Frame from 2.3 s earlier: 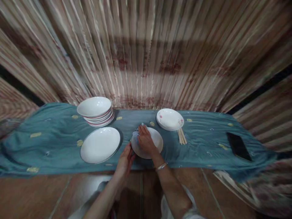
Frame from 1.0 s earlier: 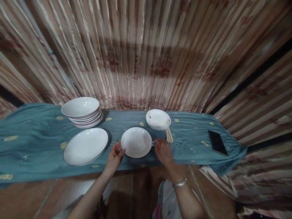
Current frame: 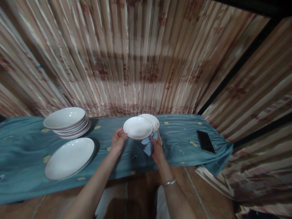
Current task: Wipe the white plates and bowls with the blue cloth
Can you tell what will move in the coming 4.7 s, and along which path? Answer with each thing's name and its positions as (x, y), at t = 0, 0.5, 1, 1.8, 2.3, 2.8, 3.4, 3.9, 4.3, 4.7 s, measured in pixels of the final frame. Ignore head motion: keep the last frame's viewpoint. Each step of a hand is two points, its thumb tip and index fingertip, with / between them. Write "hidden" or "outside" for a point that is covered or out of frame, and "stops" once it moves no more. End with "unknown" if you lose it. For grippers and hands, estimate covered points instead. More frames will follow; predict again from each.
white plate with dark rim: (138, 128) (145, 125) (147, 123) stops
white plate with dark rim: (70, 158) (70, 158) (70, 158) (70, 158) (70, 158) (73, 158) (73, 158) (93, 153) (110, 155) (122, 155)
light blue cloth: (149, 144) (152, 141) (152, 140) (142, 145) (108, 161) (97, 163) (94, 161) (117, 160) (133, 158) (136, 143)
left hand: (129, 133)/(123, 130) (136, 126)/(133, 124) (138, 126)/(136, 122) (122, 138)/(119, 132) (83, 153)/(76, 143) (61, 165)/(57, 155) (64, 168)/(60, 156) (78, 163)/(65, 153) (102, 164)/(101, 154) (116, 163)/(115, 155)
right hand: (149, 137)/(150, 133) (154, 132)/(153, 130) (152, 134)/(152, 131) (143, 139)/(144, 134) (104, 155)/(104, 150) (88, 157)/(97, 147) (91, 158)/(92, 149) (113, 152)/(114, 145) (129, 152)/(128, 148) (132, 147)/(137, 136)

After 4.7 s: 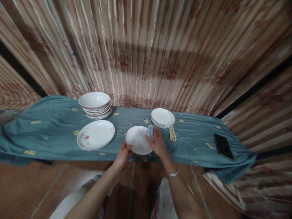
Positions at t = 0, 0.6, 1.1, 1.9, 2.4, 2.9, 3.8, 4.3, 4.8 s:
light blue cloth: (151, 132) (144, 134) (132, 133) (137, 150) (144, 138) (134, 142) (148, 137) (139, 129) (127, 135)
right hand: (147, 135)/(153, 126) (146, 138)/(143, 134) (136, 135)/(132, 127) (141, 151)/(139, 155) (148, 139)/(145, 138) (139, 145)/(131, 142) (152, 139)/(149, 137) (141, 134)/(138, 126) (130, 142)/(124, 135)

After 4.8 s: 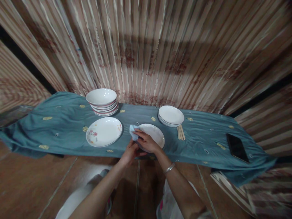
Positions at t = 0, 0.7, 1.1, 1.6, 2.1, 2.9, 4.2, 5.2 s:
light blue cloth: (134, 132) (145, 154) (159, 153) (161, 144) (161, 134) (149, 124) (147, 151) (144, 149)
left hand: (141, 145)/(139, 137) (141, 144)/(141, 133) (141, 145)/(139, 133) stops
right hand: (138, 139)/(131, 133) (148, 158)/(145, 158) (165, 157)/(157, 157) (167, 148)/(162, 148) (166, 138)/(161, 135) (147, 133)/(144, 124) (152, 155)/(147, 154) (146, 150)/(139, 148)

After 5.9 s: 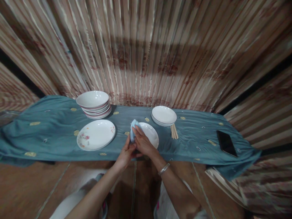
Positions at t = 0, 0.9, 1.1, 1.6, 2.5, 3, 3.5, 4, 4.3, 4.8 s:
white plate with dark rim: (145, 137) (144, 138) (144, 138) (144, 139) (144, 138) (145, 138) (145, 138) (144, 138) (143, 138) (138, 138)
light blue cloth: (134, 130) (156, 140) (155, 133) (143, 124) (134, 149) (148, 145) (147, 132) (132, 138) (134, 148) (144, 152)
left hand: (137, 144)/(130, 133) (138, 144)/(130, 132) (138, 144)/(130, 133) (138, 145)/(130, 133) (138, 150)/(134, 136) (136, 147)/(131, 134) (137, 145)/(131, 133) (135, 147)/(132, 134) (133, 145)/(134, 138) (128, 143)/(125, 135)
right hand: (135, 138)/(131, 127) (158, 144)/(153, 141) (156, 140)/(152, 135) (144, 131)/(141, 121) (137, 151)/(131, 149) (153, 150)/(148, 150) (147, 137)/(144, 130) (134, 142)/(128, 137) (136, 150)/(129, 148) (146, 155)/(140, 152)

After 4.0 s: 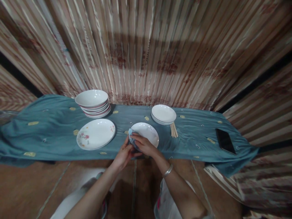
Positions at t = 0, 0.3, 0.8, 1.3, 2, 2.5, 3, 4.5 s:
white plate with dark rim: (144, 137) (143, 137) (138, 137) stops
light blue cloth: (132, 137) (135, 147) (144, 151) (146, 136) (132, 131) (128, 143) (139, 150) (130, 127)
left hand: (135, 146)/(132, 134) (134, 144)/(134, 137) (128, 142)/(125, 134) stops
right hand: (135, 141)/(128, 137) (137, 149)/(129, 147) (146, 154)/(140, 151) (147, 139)/(143, 134) (132, 138)/(128, 131) (129, 149)/(124, 141) (141, 156)/(135, 152) (135, 136)/(128, 125)

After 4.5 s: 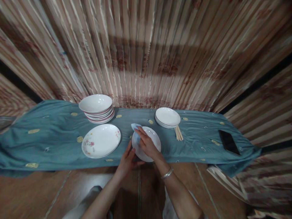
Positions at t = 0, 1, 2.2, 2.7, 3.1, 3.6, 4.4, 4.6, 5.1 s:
white plate with dark rim: (146, 144) (145, 143) (145, 143) (145, 143) (144, 143) (143, 143) (145, 133) (147, 137) (146, 140)
light blue cloth: (136, 132) (149, 151) (138, 151) (151, 154) (162, 147) (161, 143) (166, 136) (148, 137) (149, 126)
left hand: (137, 148)/(132, 139) (137, 151)/(131, 137) (137, 152)/(132, 139) (137, 152)/(132, 137) (135, 149)/(134, 139) (140, 156)/(138, 143) (143, 139)/(142, 138) (144, 139)/(142, 138) (143, 143)/(143, 140)
right hand: (141, 141)/(134, 130) (156, 153)/(149, 156) (141, 153)/(133, 152) (156, 156)/(149, 158) (164, 145)/(159, 142) (164, 140)/(160, 136) (171, 131)/(168, 125) (153, 139)/(147, 129) (151, 132)/(148, 120)

